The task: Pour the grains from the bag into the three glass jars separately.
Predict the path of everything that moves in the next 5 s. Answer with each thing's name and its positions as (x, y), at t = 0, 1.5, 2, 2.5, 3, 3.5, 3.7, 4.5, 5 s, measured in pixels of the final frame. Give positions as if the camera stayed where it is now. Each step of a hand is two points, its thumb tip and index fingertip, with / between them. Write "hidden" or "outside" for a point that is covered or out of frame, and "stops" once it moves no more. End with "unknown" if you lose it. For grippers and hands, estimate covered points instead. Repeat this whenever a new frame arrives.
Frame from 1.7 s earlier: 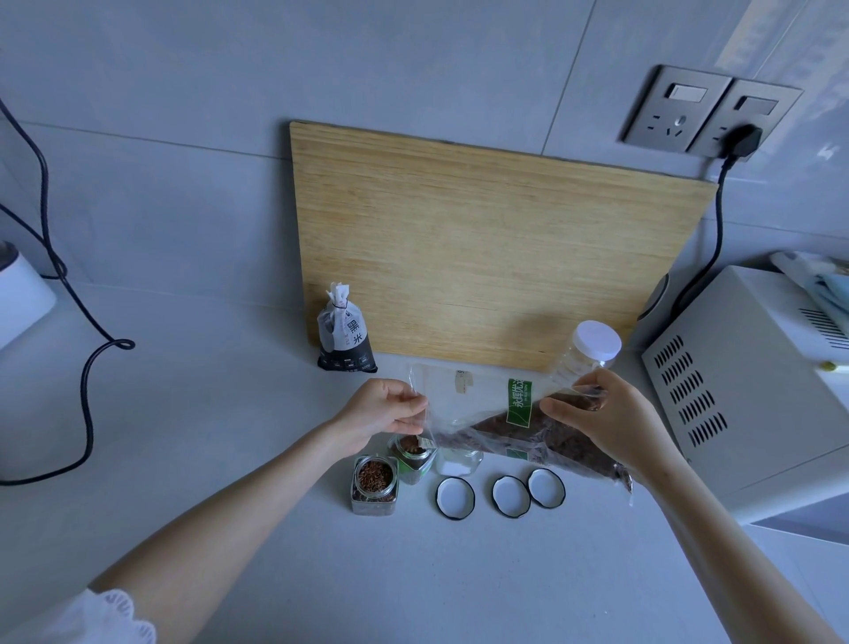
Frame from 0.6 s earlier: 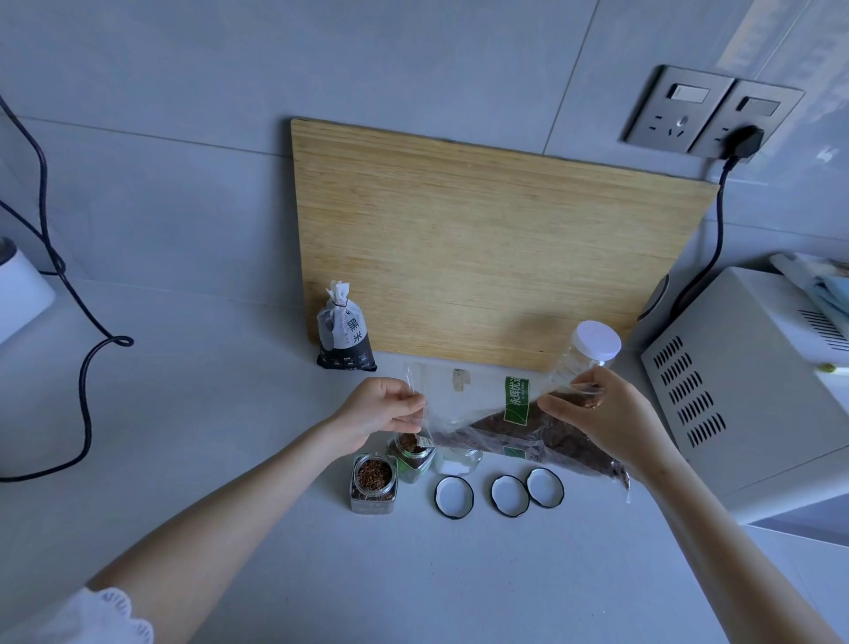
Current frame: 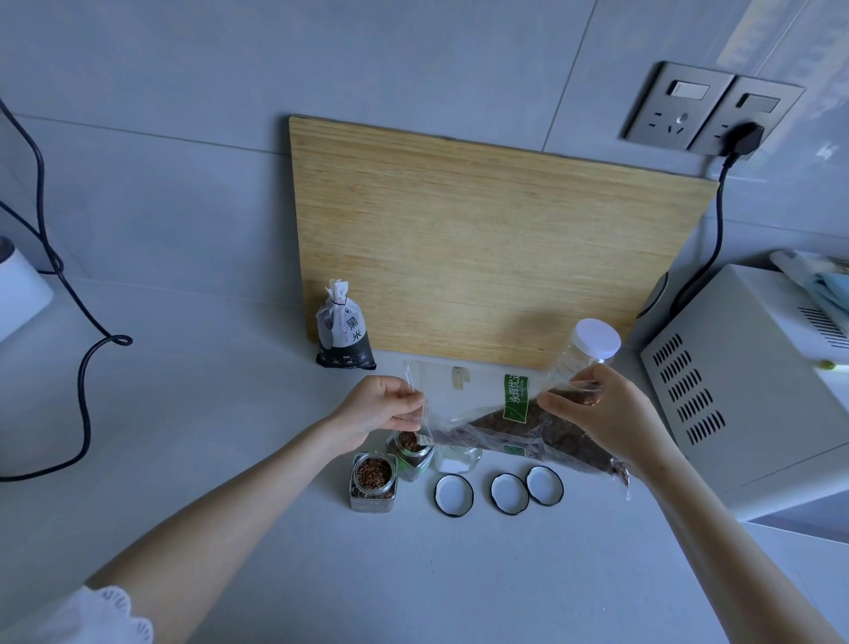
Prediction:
clear plastic grain bag with green label: (515, 420) (513, 418) (512, 418) (511, 416) (509, 415) (514, 417) (522, 422) (561, 439) (582, 438)
left hand: (423, 401)/(424, 405) (421, 400)/(422, 404) (421, 400)/(421, 405) (420, 399)/(421, 403) (421, 399)/(421, 403) (423, 398)/(423, 403) (431, 396)/(429, 402) (478, 388)/(474, 389) (489, 401)/(489, 404)
right hand: (535, 397)/(566, 386) (532, 395)/(563, 381) (531, 395)/(562, 382) (530, 392)/(559, 377) (529, 392)/(560, 377) (532, 392)/(562, 380) (547, 404)/(571, 397) (603, 428)/(620, 423) (611, 421)/(638, 425)

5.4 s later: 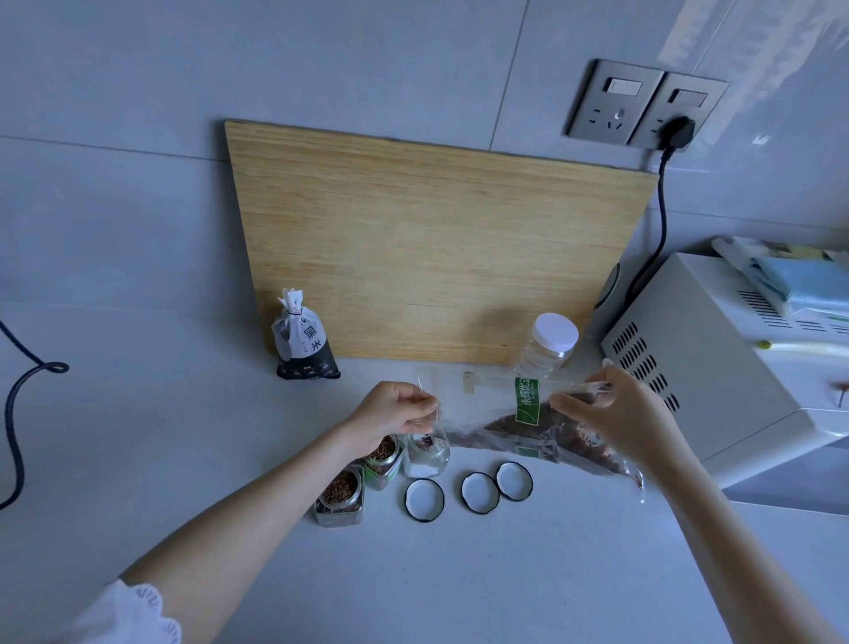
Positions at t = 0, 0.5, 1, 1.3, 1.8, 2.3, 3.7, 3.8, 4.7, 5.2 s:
clear plastic grain bag with green label: (528, 420) (525, 420) (520, 416) (520, 415) (515, 414) (515, 412) (516, 410) (519, 411) (549, 422) (478, 410)
left hand: (437, 405)/(439, 407) (435, 406)/(437, 410) (431, 407)/(434, 409) (431, 407)/(434, 409) (428, 408)/(431, 411) (428, 408)/(430, 412) (429, 407)/(432, 409) (433, 406)/(433, 407) (458, 391)/(458, 394) (385, 405)/(386, 410)
right hand: (547, 400)/(579, 391) (543, 396)/(577, 386) (537, 393)/(568, 378) (536, 391)/(567, 376) (530, 388)/(565, 372) (529, 388)/(562, 371) (531, 387)/(563, 371) (536, 388)/(566, 373) (584, 410)/(604, 396) (497, 386)/(524, 371)

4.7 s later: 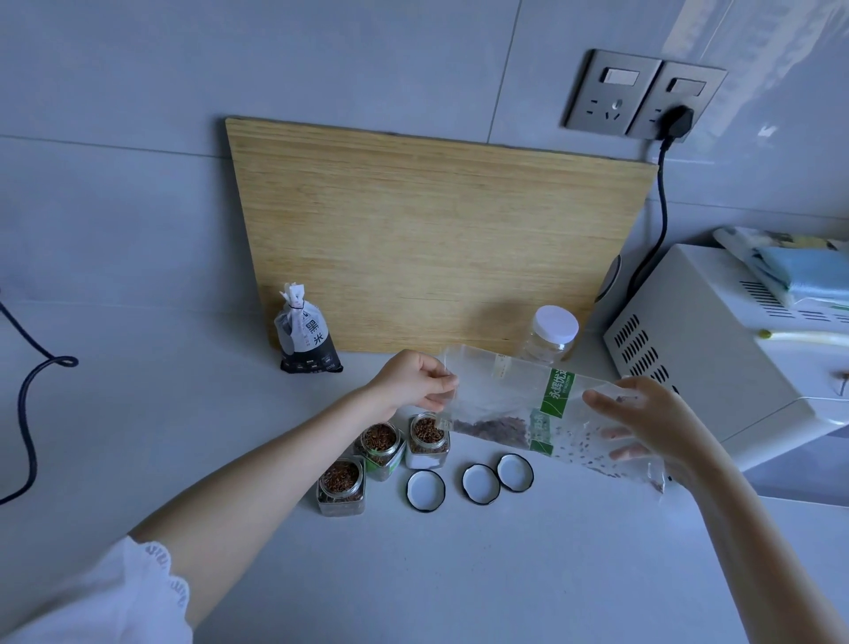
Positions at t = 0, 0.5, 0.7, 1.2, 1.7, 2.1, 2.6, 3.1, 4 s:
clear plastic grain bag with green label: (547, 412) (476, 400) (459, 395) (453, 391) (480, 402) (493, 411) (465, 424) (409, 421) (397, 419)
left hand: (456, 381)/(457, 385) (384, 395)/(386, 401) (372, 403)/(376, 412) (370, 404)/(373, 411) (391, 394)/(393, 397) (406, 390)/(403, 393) (366, 412)/(367, 418) (319, 445)/(324, 453) (311, 445)/(320, 452)
right hand: (581, 398)/(602, 386) (493, 375)/(521, 360) (469, 367)/(502, 348) (457, 363)/(492, 343) (497, 378)/(524, 363) (522, 398)/(546, 381) (497, 407)/(515, 387) (410, 399)/(441, 366) (383, 387)/(421, 351)

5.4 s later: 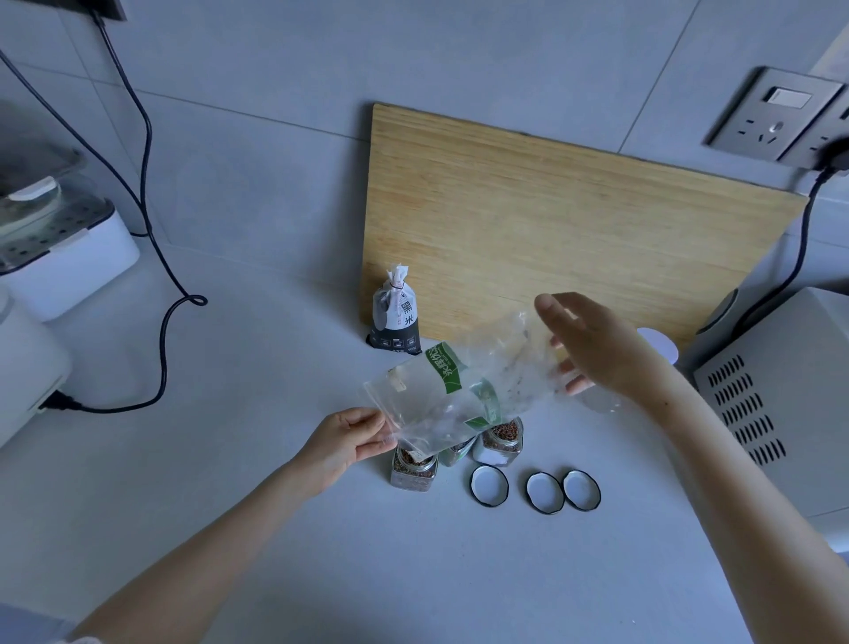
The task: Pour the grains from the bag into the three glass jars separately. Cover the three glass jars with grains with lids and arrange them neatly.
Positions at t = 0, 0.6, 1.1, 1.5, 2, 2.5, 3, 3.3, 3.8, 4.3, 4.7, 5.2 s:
clear plastic grain bag with green label: (471, 384) (469, 384) (467, 385) (468, 386) (463, 393) (458, 371) (448, 385) (454, 372) (465, 358) (262, 383) (282, 350) (296, 338)
left hand: (383, 418)/(394, 426) (383, 419)/(395, 426) (384, 419)/(395, 422) (381, 424)/(393, 427) (376, 430)/(388, 436) (381, 418)/(392, 424) (382, 447)/(390, 419) (388, 444)/(393, 413) (363, 398)/(361, 391) (225, 397)/(219, 394) (254, 385)/(251, 388) (304, 382)/(289, 384)
right hand: (531, 292)/(529, 299) (550, 314)/(532, 310) (567, 304)/(541, 320) (531, 357)/(547, 383) (546, 299)/(544, 350) (516, 298)/(509, 309) (505, 317)/(500, 303) (521, 306)/(513, 309) (570, 311)/(563, 322) (471, 319)/(465, 322) (457, 374)/(452, 381) (515, 415)/(511, 428)

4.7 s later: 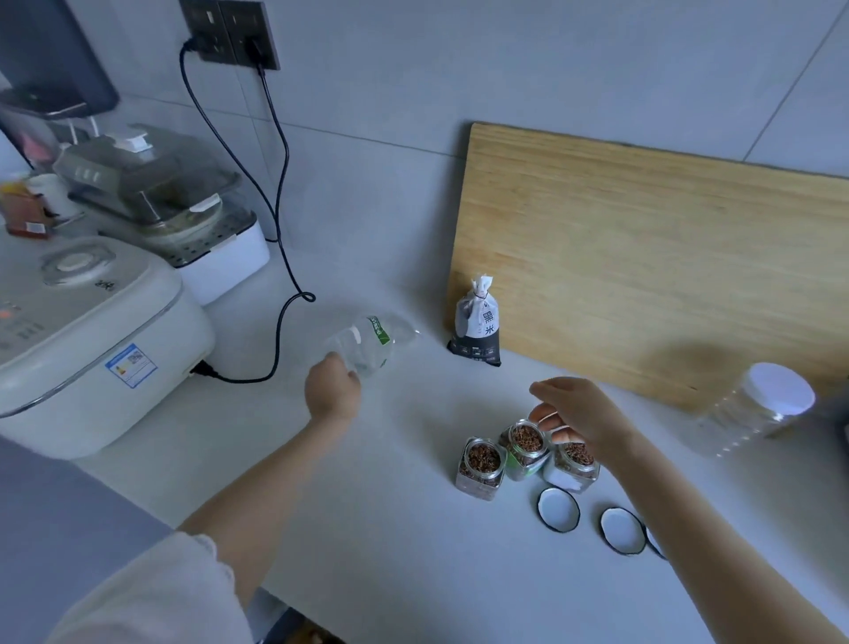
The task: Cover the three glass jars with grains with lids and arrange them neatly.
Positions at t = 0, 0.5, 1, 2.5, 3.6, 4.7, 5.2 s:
clear plastic grain bag with green label: (369, 344) (379, 337) (386, 347) stops
square glass jar with green label: (480, 469) (480, 469) (480, 469) (523, 517) (574, 469) (562, 358) (544, 365)
black jar lid with white inside: (558, 509) (558, 509) (558, 509) (558, 512) (635, 430) (575, 339) (547, 351)
left hand: (344, 373)/(341, 376) (387, 377)/(374, 377) (458, 477)/(478, 422) (531, 553)/(550, 489) (595, 475)/(644, 469) (508, 345)/(510, 322) (481, 369)/(482, 354)
right hand: (531, 386)/(525, 393) (591, 438)/(585, 451) (549, 516)/(583, 506) (538, 537)/(522, 475) (621, 419)/(603, 396) (558, 344)/(581, 332) (530, 364)/(542, 340)

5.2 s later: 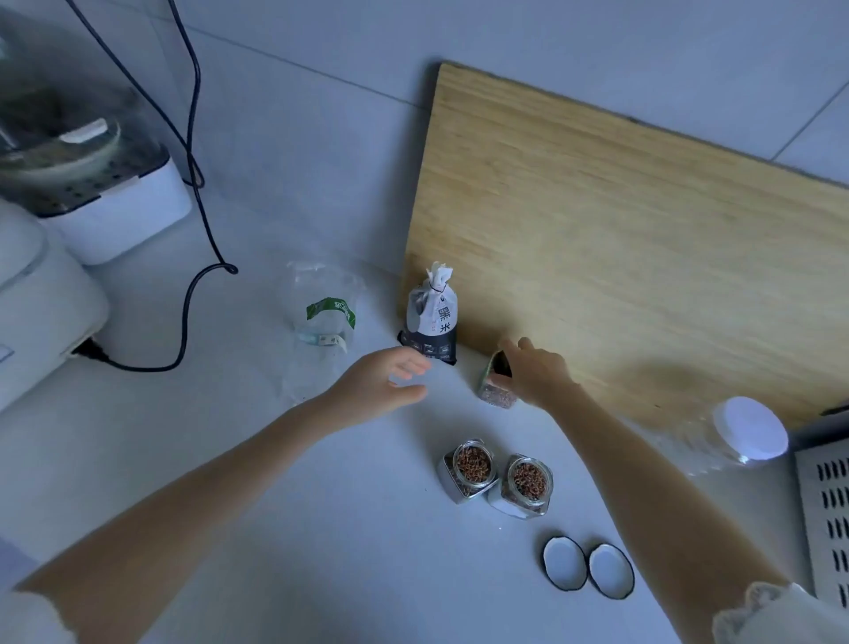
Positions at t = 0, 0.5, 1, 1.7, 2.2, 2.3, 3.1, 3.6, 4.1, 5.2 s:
square glass jar with green and white label: (467, 471) (471, 476) (465, 479) (511, 543) (512, 582) (506, 576) (521, 579) (566, 401) (539, 401) (564, 412)
square glass jar with white label: (523, 486) (523, 486) (523, 486) (523, 486) (523, 486) (523, 486) (523, 486) (523, 486) (523, 486) (532, 513)
black jar lid with white inside: (564, 563) (564, 563) (592, 485) (576, 508) (598, 563) (593, 556) (585, 552) (603, 391) (550, 393) (574, 398)
black jar lid with white inside: (610, 571) (610, 571) (610, 571) (610, 571) (610, 571) (610, 571) (610, 571) (610, 571) (610, 571) (580, 497)
left hand: (425, 388)/(430, 368) (486, 511)/(447, 465) (475, 507)/(445, 473) (521, 559)/(542, 488) (522, 595)/(544, 524) (522, 586)/(554, 521) (542, 599)/(524, 509) (526, 411)/(516, 338) (439, 407)/(443, 394) (541, 548)/(528, 499)
right hand: (487, 371)/(503, 342) (531, 567)/(550, 516) (578, 469)/(594, 492) (551, 552)/(530, 441) (567, 611)/(529, 494) (562, 587)/(531, 469) (561, 520)/(552, 495) (583, 398)/(585, 354) (559, 410)/(534, 374) (558, 500)/(589, 502)

